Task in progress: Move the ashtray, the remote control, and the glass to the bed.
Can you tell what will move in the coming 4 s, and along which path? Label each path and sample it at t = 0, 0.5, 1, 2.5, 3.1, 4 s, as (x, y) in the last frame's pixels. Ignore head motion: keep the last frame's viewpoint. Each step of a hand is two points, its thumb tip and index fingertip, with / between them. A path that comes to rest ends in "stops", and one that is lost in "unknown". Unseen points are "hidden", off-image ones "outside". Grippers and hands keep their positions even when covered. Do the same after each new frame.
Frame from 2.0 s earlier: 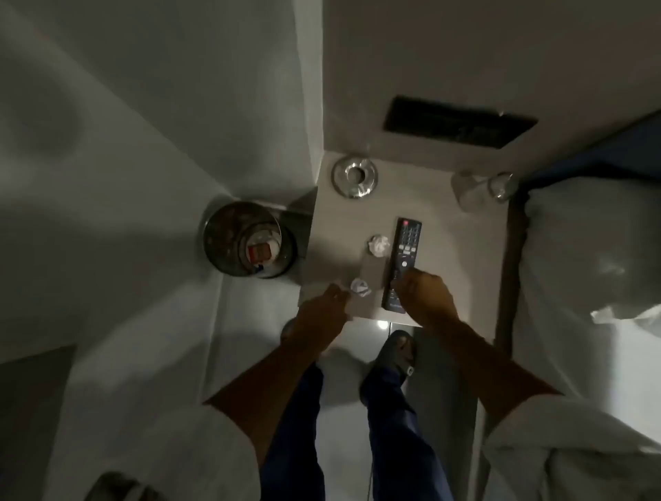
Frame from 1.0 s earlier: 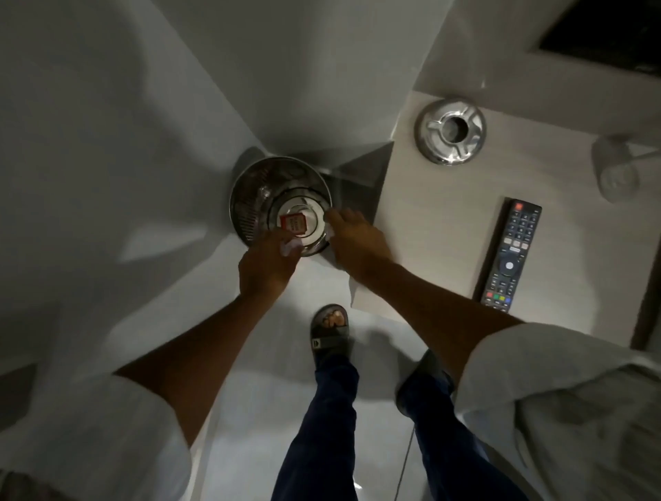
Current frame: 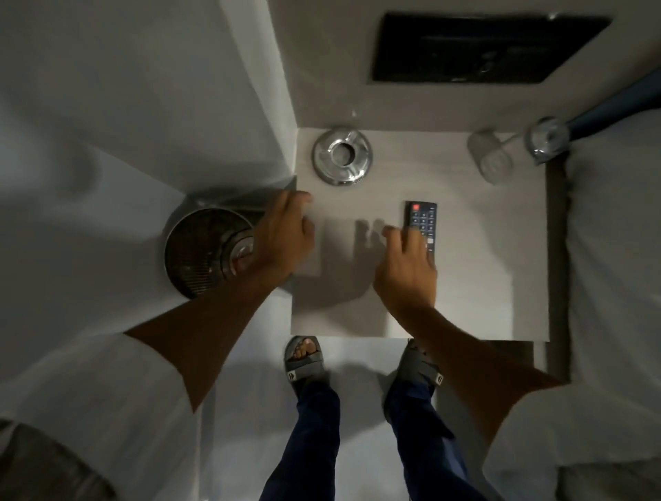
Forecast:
round metal ashtray: (342, 156) (355, 156) (580, 331) hidden outside outside
black remote control: (421, 236) (432, 268) outside hidden outside outside
clear drinking glass: (523, 152) (523, 152) (523, 152) (513, 150) (580, 257) outside
left hand: (306, 219)/(307, 201) (365, 182)/(335, 137) (580, 371)/(563, 298) (558, 165)/(570, 99) outside outside
right hand: (389, 256)/(389, 234) (422, 303)/(442, 274) (641, 409)/outside (592, 232)/(580, 210) outside outside

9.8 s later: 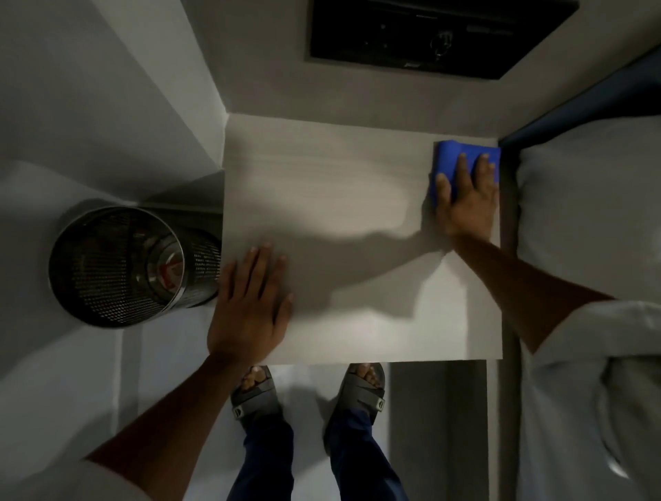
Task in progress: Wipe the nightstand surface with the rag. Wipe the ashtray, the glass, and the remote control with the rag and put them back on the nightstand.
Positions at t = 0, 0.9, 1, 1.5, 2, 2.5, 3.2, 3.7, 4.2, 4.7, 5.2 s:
round metal ashtray: hidden hidden hidden hidden outside outside outside (417, 354) (282, 194) (270, 167) (270, 171)
folded blue rag: (466, 174) (276, 332) (286, 344) (318, 411) outside outside outside (491, 426) (362, 309) (416, 364) outside
left hand: (286, 294)/(276, 255) (236, 379)/(227, 346) (254, 371)/(244, 348) (318, 412)/(307, 401) outside outside outside/(624, 455) (378, 380)/(379, 322) (261, 206)/(248, 181) (267, 183)/(266, 163) outside
right hand: (441, 178)/(464, 157) (262, 370)/(265, 327) (273, 367)/(277, 328) (334, 416)/(355, 382) outside outside outside (486, 500)/(466, 404) (377, 354)/(371, 283) (415, 377)/(424, 324) outside

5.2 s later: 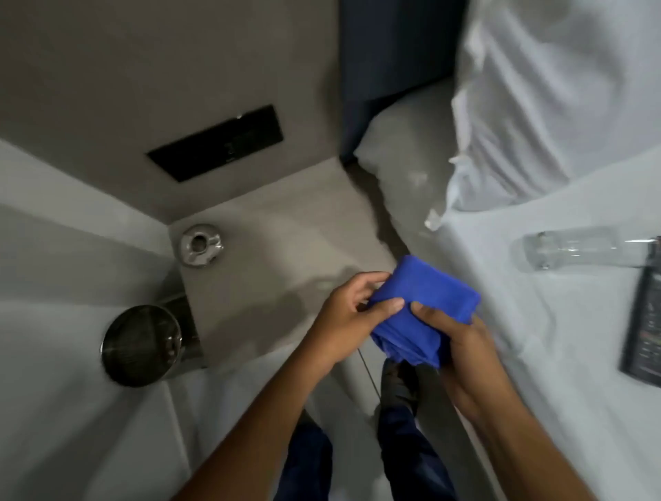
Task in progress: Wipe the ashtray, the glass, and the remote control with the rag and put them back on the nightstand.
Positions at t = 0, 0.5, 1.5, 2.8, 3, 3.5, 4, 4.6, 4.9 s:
black remote control: (648, 322) (648, 322) (648, 322) (648, 322) (648, 322) (648, 322) (648, 322) outside (631, 309)
clear drinking glass: (587, 248) (604, 247) (324, 282) (318, 287) (298, 218) (321, 177) stops
folded blue rag: (421, 312) outside (379, 336) (333, 283) (384, 263) (425, 292) (491, 287) outside outside
left hand: (402, 304)/(396, 280) (616, 275)/(624, 221) (302, 275)/(348, 286) (319, 274)/(332, 283) (320, 222)/(299, 223) (322, 180)/(309, 150) (419, 221)/(418, 192) outside/(652, 283) (647, 342)/(633, 308)
right hand: (412, 309)/(404, 301) outside (394, 373)/(372, 319) (334, 317)/(332, 266) (383, 278)/(385, 243) (424, 303)/(425, 274) (502, 285)/(501, 266) outside outside

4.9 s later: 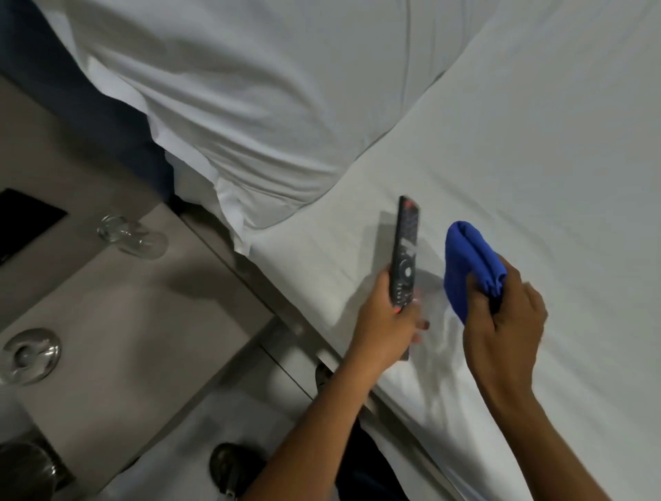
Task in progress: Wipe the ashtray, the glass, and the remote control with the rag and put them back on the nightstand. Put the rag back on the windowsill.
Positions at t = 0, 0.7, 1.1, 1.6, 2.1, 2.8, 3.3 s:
black remote control: (405, 272) (105, 345) (5, 472) outside (85, 371) (53, 408) outside
folded blue rag: (472, 269) (105, 395) outside (33, 364) (139, 403) (155, 425) outside
left hand: (422, 297)/(410, 268) (128, 393)/(143, 373) (50, 438)/(74, 432) (37, 450)/(52, 407) (134, 372)/(122, 372) (112, 393)/(125, 394) outside
right hand: (483, 286)/(482, 251) (122, 449)/(88, 395) (92, 497)/(73, 493) (59, 407)/(25, 371) (149, 397)/(125, 391) (160, 397)/(147, 397) outside

